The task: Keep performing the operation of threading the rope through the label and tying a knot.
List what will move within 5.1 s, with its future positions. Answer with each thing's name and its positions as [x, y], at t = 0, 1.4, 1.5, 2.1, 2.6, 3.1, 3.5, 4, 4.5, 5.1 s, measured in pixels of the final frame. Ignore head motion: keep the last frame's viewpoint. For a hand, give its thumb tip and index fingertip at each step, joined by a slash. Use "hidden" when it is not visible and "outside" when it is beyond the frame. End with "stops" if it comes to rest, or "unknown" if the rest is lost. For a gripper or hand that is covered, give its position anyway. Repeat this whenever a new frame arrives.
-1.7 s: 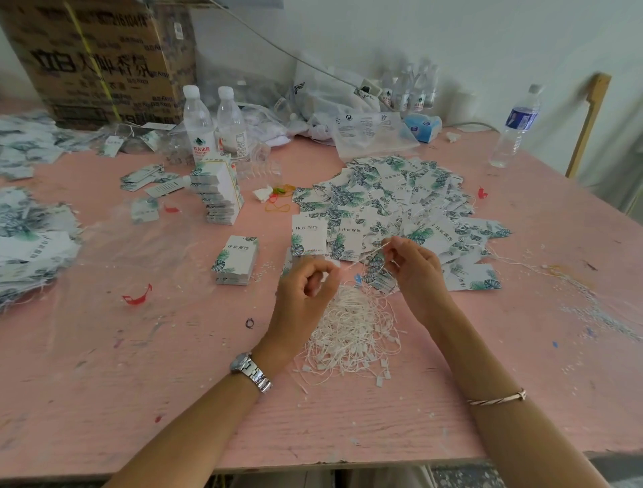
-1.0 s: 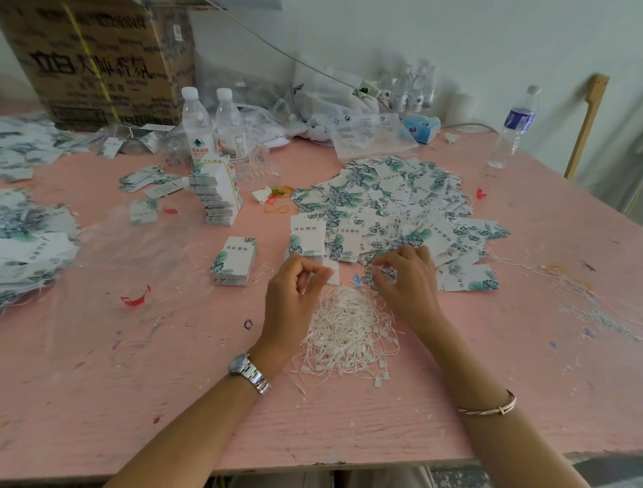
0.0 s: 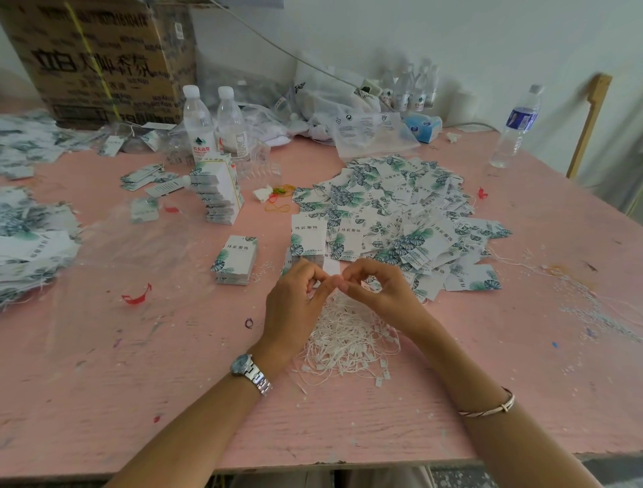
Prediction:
white tag string: [338, 280] [360, 263] [358, 262] [369, 254] [356, 264] [355, 266] [355, 269] [354, 271] [350, 270] [357, 269]
white leaf-print label: [308, 234] [311, 233] [326, 244] [356, 258] [341, 268] [351, 299] [351, 304] [349, 309] [349, 308] [355, 312]
left hand: [339, 275]/[326, 286] [306, 249]/[307, 238] [323, 259]/[325, 250] [347, 278]/[333, 243] [338, 274]/[335, 262] [349, 279]/[349, 275] [352, 282]/[341, 262] [349, 278]/[346, 268] [344, 272]/[339, 269] [291, 240]/[284, 234]
right hand: [337, 282]/[339, 283] [361, 259]/[363, 264] [366, 256]/[365, 260] [370, 256]/[372, 256] [360, 264]/[361, 263] [362, 278]/[354, 268] [362, 282]/[355, 271] [361, 284]/[354, 276] [356, 266]/[340, 249] [355, 271]/[357, 275]

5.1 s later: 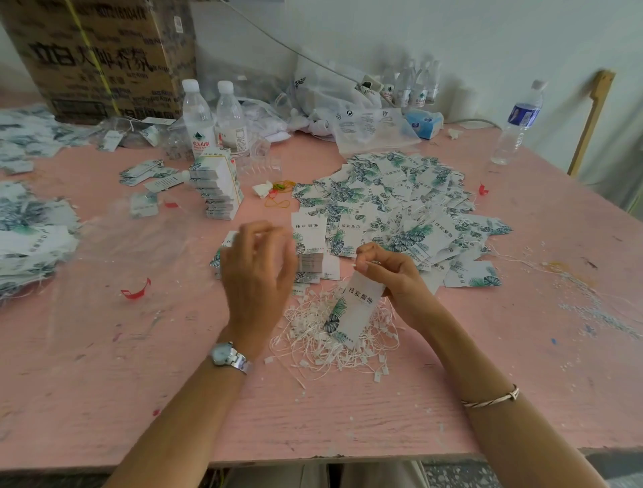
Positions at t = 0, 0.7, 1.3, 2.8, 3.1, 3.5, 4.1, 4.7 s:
white leaf-print label: [354, 307] [353, 310] [355, 307] [365, 313] [354, 316] [357, 316] hidden hidden
white leaf-print label: [225, 247] [225, 247] [240, 216] [351, 298] [348, 302] [349, 303] [342, 298] [341, 310]
left hand: [290, 235]/[284, 229] [221, 250]/[193, 257] [225, 224]/[220, 240] [354, 271]/[351, 257] [343, 266]/[340, 265] [322, 253]/[323, 257] [332, 264]/[335, 248] [345, 276]/[345, 273]
right hand: [354, 266]/[356, 270] [353, 268]/[356, 273] [356, 262]/[359, 271] [360, 268]/[357, 267] [358, 258]/[350, 254] [383, 261]/[369, 263] [374, 258]/[363, 243] [354, 267]/[351, 271]

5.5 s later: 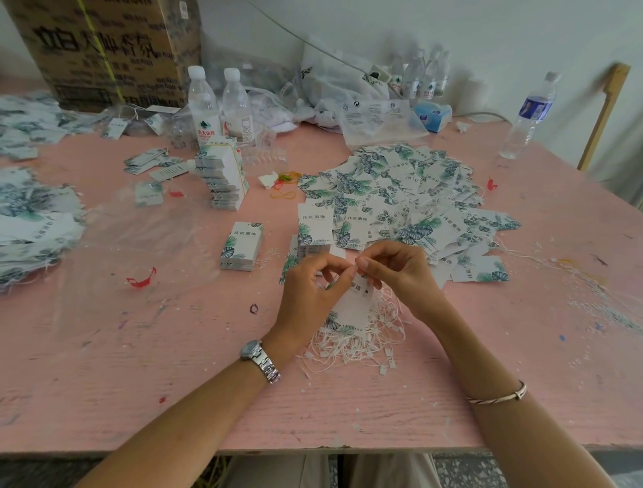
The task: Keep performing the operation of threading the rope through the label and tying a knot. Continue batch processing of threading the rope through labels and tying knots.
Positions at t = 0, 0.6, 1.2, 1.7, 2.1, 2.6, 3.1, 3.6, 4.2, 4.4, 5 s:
white tag string: [356, 268] [357, 272] [353, 274] [361, 259] [393, 241] [370, 239] hidden hidden hidden hidden hidden
white leaf-print label: [352, 304] [352, 308] [352, 311] [351, 303] [362, 291] [347, 259] [398, 214] [427, 235] [427, 235] [427, 235] hidden
white tag string: hidden hidden hidden hidden hidden hidden hidden [346, 275] [348, 270] [350, 269] [352, 252]
left hand: [353, 270]/[351, 271] [357, 276]/[353, 276] [353, 279]/[348, 279] [355, 263]/[350, 255] [352, 272]/[356, 256] [331, 250]/[326, 239] [333, 249]/[327, 243] [348, 273]/[344, 270] [355, 270]/[348, 266] [349, 270]/[344, 264] [329, 253]/[329, 255]
right hand: [359, 262]/[358, 262] [357, 265]/[357, 272] [355, 269]/[354, 274] [366, 252]/[362, 258] [406, 227]/[406, 230] [380, 238]/[372, 241] [405, 231]/[407, 224] [444, 240]/[450, 231] [351, 268]/[348, 268] [351, 269]/[349, 269] [381, 259]/[381, 270]

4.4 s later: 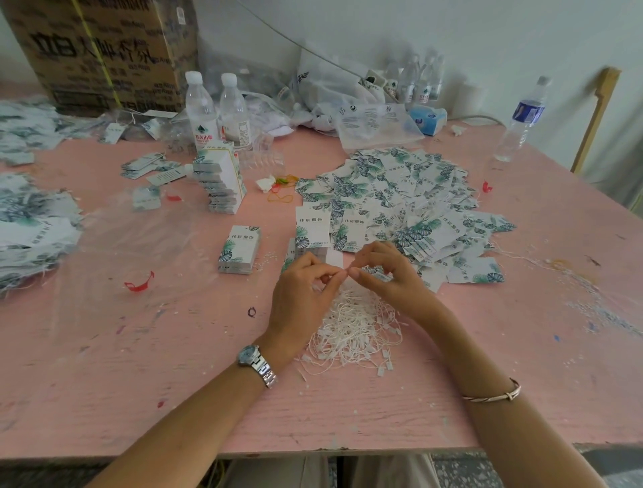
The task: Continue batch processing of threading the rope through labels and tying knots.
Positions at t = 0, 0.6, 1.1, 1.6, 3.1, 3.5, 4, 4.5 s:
white tag string: [347, 272] [349, 254] [377, 243] [397, 260] [361, 263] [369, 252] [372, 248] [358, 262]
white leaf-print label: [312, 226] [312, 226] [312, 226] [312, 226] [311, 228] [322, 225] [359, 265] [355, 277]
left hand: [346, 272]/[341, 267] [326, 256]/[326, 258] [336, 258]/[331, 263] [366, 287]/[362, 282] [298, 251]/[299, 233] [308, 237]/[308, 233] [351, 277]/[349, 278] [337, 260]/[333, 230]
right hand: [348, 271]/[346, 271] [377, 262]/[378, 272] [417, 224]/[411, 232] [417, 221]/[422, 242] [363, 266]/[360, 267] [372, 252]/[372, 253] [377, 250]/[375, 251] [363, 260]/[359, 262]

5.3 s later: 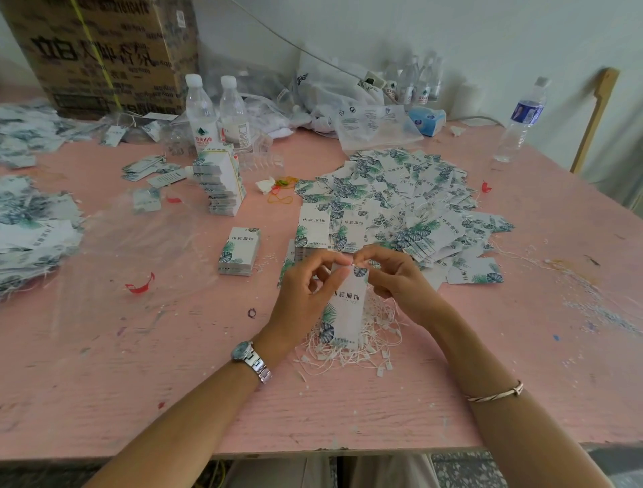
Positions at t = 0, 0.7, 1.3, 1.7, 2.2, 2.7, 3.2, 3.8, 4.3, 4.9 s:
white leaf-print label: [239, 246] [239, 246] [239, 246] [239, 246] [239, 246] [239, 246] [242, 240] [240, 231] [252, 229] [329, 255]
left hand: [349, 266]/[353, 260] [345, 269]/[343, 263] [343, 265]/[338, 261] [345, 270]/[340, 264] [259, 237]/[247, 209] [253, 262]/[248, 241] [255, 260]/[242, 266] [244, 240]/[239, 247] [233, 244]/[239, 244] [325, 259]/[323, 257]
right hand: [354, 266]/[354, 264] [354, 273]/[348, 269] [353, 264]/[342, 260] [351, 267]/[348, 265] [354, 263]/[356, 268] [355, 262]/[357, 266] [355, 263]/[357, 267] [353, 265]/[355, 269] [353, 265]/[356, 269] [359, 258]/[359, 260]

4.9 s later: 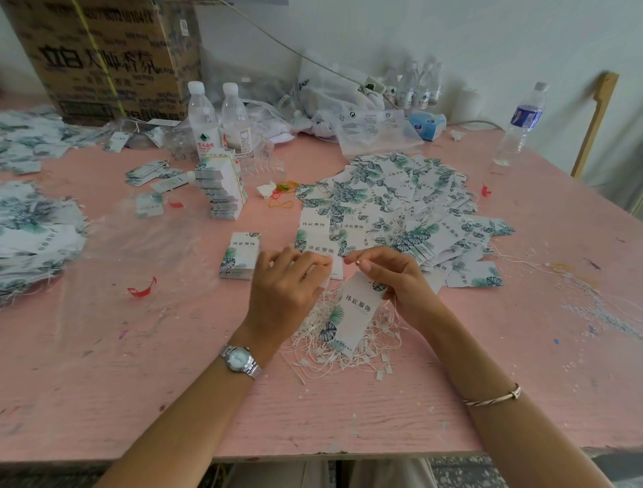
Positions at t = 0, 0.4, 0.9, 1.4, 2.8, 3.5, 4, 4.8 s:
white tag string: [358, 263] [354, 264] [349, 272] [347, 276] hidden [348, 273] [348, 279] [355, 258]
white leaf-print label: [353, 313] [352, 313] [355, 323] [357, 321] [345, 332] [348, 325] [347, 327] [341, 323]
white leaf-print label: [323, 260] [336, 265] [339, 290] [331, 295] [341, 301] [336, 308] stops
left hand: [324, 263]/[323, 261] [338, 272]/[338, 275] [333, 263]/[321, 243] [329, 260]/[330, 258] [343, 276]/[345, 284] [343, 275]/[339, 274] [329, 270]/[326, 274] [332, 261]/[335, 251]
right hand: [358, 262]/[358, 263] [354, 263]/[356, 266] [353, 271]/[350, 269] [347, 275]/[346, 273] [352, 273]/[349, 268] [352, 276]/[348, 274] [370, 279]/[362, 284] [385, 246]/[374, 250]

